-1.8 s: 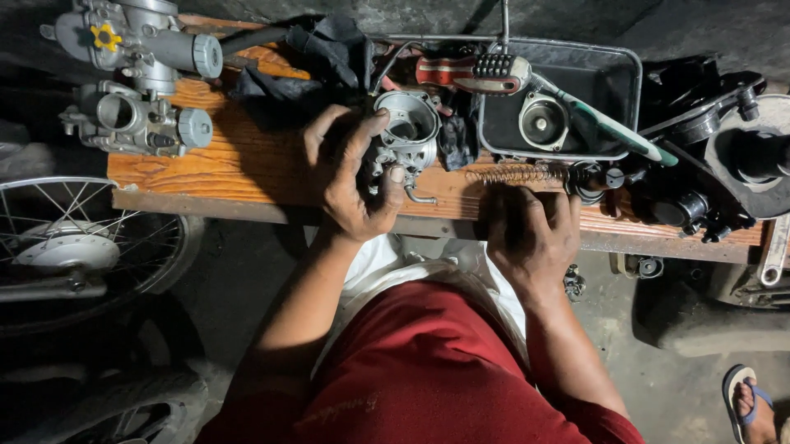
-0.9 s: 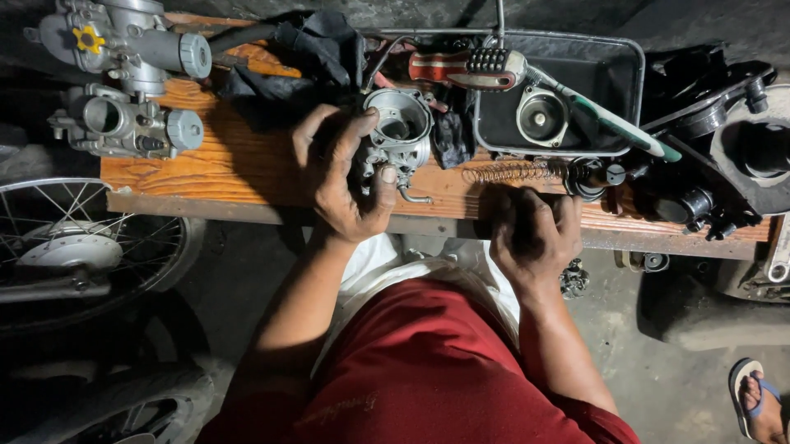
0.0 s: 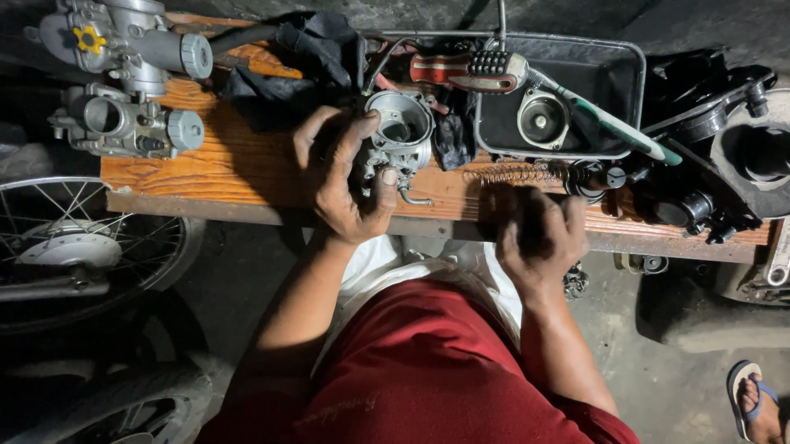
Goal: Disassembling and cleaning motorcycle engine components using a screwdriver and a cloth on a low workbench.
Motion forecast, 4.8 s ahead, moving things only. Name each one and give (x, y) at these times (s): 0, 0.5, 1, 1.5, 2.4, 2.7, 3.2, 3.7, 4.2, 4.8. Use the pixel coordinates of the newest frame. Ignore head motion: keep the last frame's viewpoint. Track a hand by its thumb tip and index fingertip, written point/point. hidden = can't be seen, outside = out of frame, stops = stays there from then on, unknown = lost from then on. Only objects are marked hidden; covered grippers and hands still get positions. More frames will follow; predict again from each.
silver carburetor body: (396, 144) (399, 146) (402, 145) (402, 145) (404, 144) (401, 143) (402, 144) (392, 141) (385, 143) (377, 120)
left hand: (397, 173)/(381, 115) (398, 177)/(384, 120) (392, 179)/(378, 121) (399, 180)/(385, 123) (394, 176)/(382, 120) (394, 175)/(383, 118) (394, 174)/(375, 118) (385, 174)/(355, 116) (392, 171)/(362, 117) (382, 150)/(343, 95)
right hand: (507, 217)/(527, 193) (548, 170)/(550, 182) (559, 173)/(553, 182) (545, 169)/(552, 182) (548, 166)/(547, 180) (548, 170)/(545, 175) (547, 137)/(557, 133) (523, 157)/(536, 165) (510, 181)/(514, 163) (618, 184)/(659, 163)

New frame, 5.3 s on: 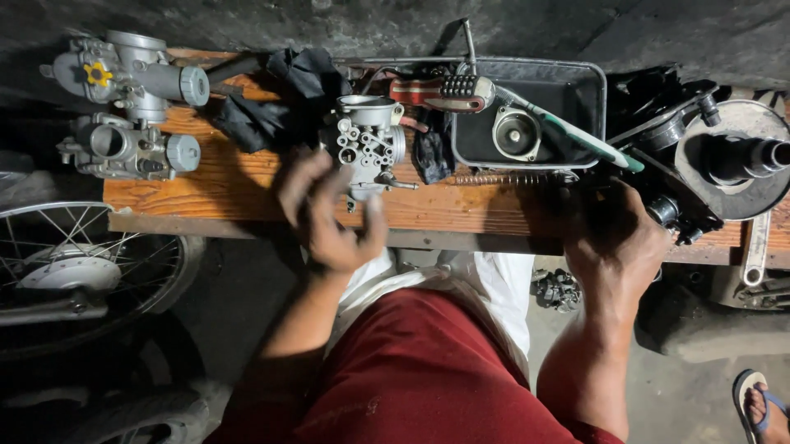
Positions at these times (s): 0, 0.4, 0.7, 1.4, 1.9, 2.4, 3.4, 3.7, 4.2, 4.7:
black diaphragm slide with needle: (580, 195) (544, 195) (553, 203) (478, 205) (410, 197) (346, 193) (319, 170) (331, 153) (340, 172) (333, 183)
dark cloth rag: (281, 99) (281, 99) (281, 99) (281, 99) (281, 99) (252, 58) outside (373, 100) (362, 123) (336, 120)
long coil spring: (501, 179) (488, 180) (481, 178) (437, 169) stops
left hand: (374, 194)/(344, 165) (519, 245)/(549, 216) (514, 243)/(543, 190) (474, 227)/(460, 194) (425, 226)/(415, 199) (358, 224)/(328, 155) (331, 199)/(301, 171) (329, 189)/(296, 164) (350, 196)/(344, 178) (348, 200)/(335, 168)
right hand: (573, 199)/(600, 188) (535, 206)/(560, 190) (545, 204)/(573, 195) (482, 229)/(501, 213) (428, 264)/(428, 237) (330, 48)/(346, 26) outside (471, 131)/(479, 125) (389, 235)/(373, 213) (362, 212)/(352, 163)

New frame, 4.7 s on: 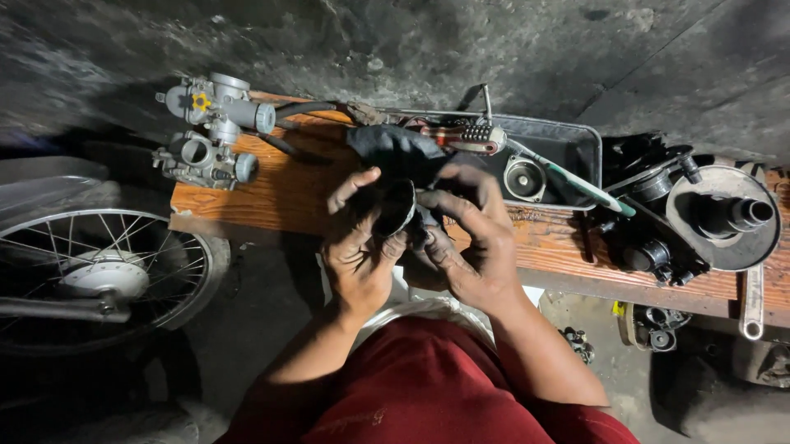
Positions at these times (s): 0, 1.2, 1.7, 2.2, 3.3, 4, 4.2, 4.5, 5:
black diaphragm slide with needle: (399, 210) (415, 214) (404, 209) (421, 213) (376, 198) (308, 182) (299, 179) (322, 195) (344, 194)
left hand: (409, 224)/(402, 198) (410, 229)/(425, 211) (424, 222)/(423, 219) (427, 235)/(425, 219) (366, 217)/(378, 208) (299, 210)/(317, 192) (283, 199)/(308, 172) (340, 207)/(324, 187) (345, 209)/(310, 199)
right hand: (426, 230)/(418, 194) (425, 223)/(426, 208) (418, 224)/(420, 209) (438, 209)/(439, 196) (474, 161)/(479, 150) (455, 158)/(478, 140) (453, 131)/(479, 107) (433, 130)/(456, 115) (413, 127)/(433, 111)

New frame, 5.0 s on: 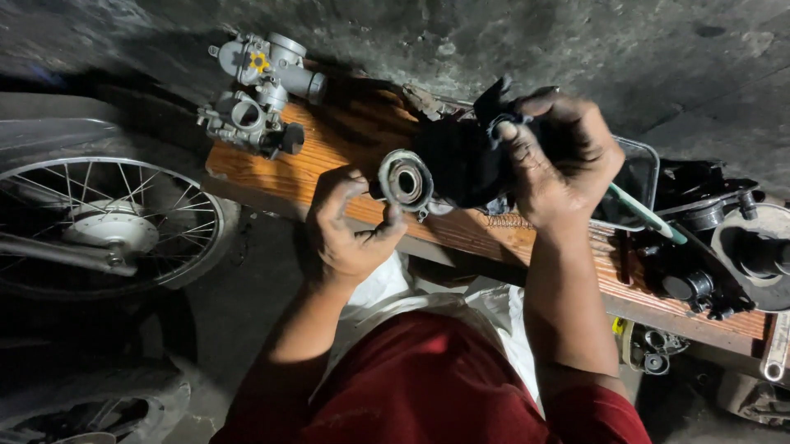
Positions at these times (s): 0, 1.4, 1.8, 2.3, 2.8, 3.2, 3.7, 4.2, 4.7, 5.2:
silver carburetor body: (444, 206) (444, 206) (444, 206) (444, 206) (444, 206) (444, 206) (444, 206) (444, 206) (444, 206) (440, 174)
black diaphragm slide with needle: (402, 181) (402, 181) (404, 181) (400, 186) (399, 186) (359, 160) (350, 162) (387, 146) (470, 119) (556, 82)
dark cloth rag: (467, 154) (446, 152) (448, 148) (444, 155) (443, 161) (448, 123) (395, 104) (346, 87) stops
left hand: (400, 197)/(366, 181) (389, 193)/(388, 166) (391, 200)/(387, 178) (382, 205)/(372, 178) (369, 209)/(371, 181) (343, 190)/(345, 162) (336, 195)/(336, 166) (373, 180)/(372, 164) (441, 159)/(432, 142) (459, 177)/(417, 124)
right hand: (500, 124)/(526, 110) (429, 185)/(425, 175) (438, 185)/(428, 174) (432, 215)/(421, 204) (447, 230)/(435, 206) (460, 139)/(466, 92) outside/(444, 1) (433, 113)/(425, 88) (473, 155)/(482, 128) (551, 118)/(567, 86)

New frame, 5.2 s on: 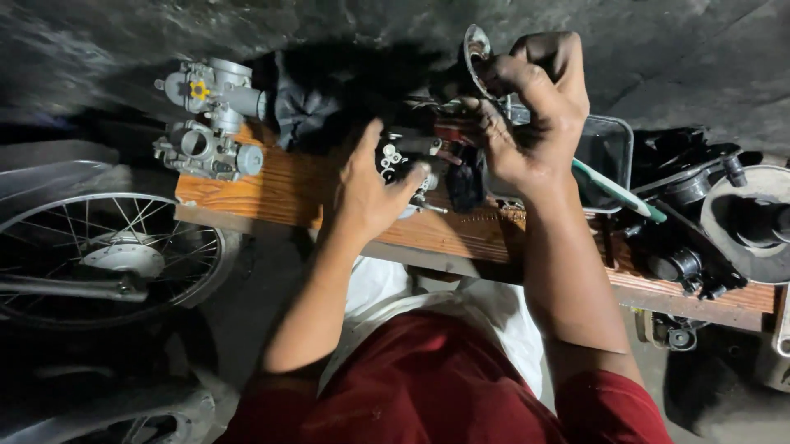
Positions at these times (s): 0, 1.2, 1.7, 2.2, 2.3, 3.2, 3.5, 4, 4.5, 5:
silver carburetor body: (405, 170) (428, 159) (431, 155) (429, 162) (430, 162) (429, 165) (433, 163) (434, 167) (444, 164) (447, 167)
black diaphragm slide with needle: (476, 67) (504, 100) (498, 110) (505, 105) (506, 104) (502, 109) (502, 114) (499, 114) (501, 111) (505, 110)
left hand: (420, 172)/(375, 124) (430, 193)/(415, 156) (427, 196)/(415, 152) (428, 202)/(413, 153) (429, 207)/(412, 154) (424, 209)/(411, 154) (427, 206)/(413, 156) (432, 207)/(412, 156) (437, 182)/(422, 159) (435, 184)/(425, 161)
right hand: (479, 103)/(489, 69) (510, 136)/(517, 115) (506, 135)/(508, 121) (504, 131)/(515, 113) (504, 132)/(519, 113) (503, 135)/(516, 118) (502, 136)/(512, 120) (500, 140)/(510, 125) (498, 139)/(512, 123) (502, 134)/(512, 117)

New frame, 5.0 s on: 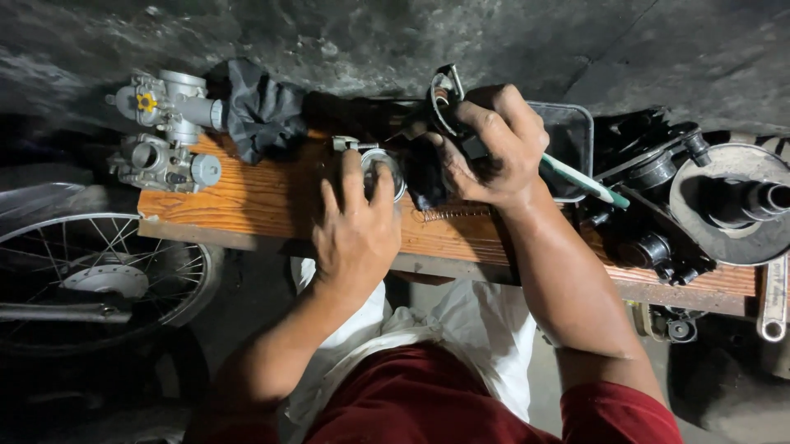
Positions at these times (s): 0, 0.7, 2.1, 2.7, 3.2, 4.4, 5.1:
silver carburetor body: (374, 175) (370, 179) (373, 183) (374, 189) (371, 189) (372, 189) (376, 194)
black diaphragm slide with needle: (441, 107) (446, 108) (418, 159) (403, 164) (393, 168) (404, 183) (398, 169)
left hand: (392, 190)/(377, 167) (386, 192)/(369, 194) (409, 182)/(389, 160) (391, 182)/(389, 161) (384, 185)/(386, 165) (374, 185)/(393, 168) (377, 180)/(376, 157)
right hand: (441, 133)/(450, 114) (450, 140)/(460, 118) (422, 181)/(425, 168) (461, 148)/(451, 116) (450, 139)/(438, 119) (408, 159)/(414, 154) (418, 157)/(419, 144)

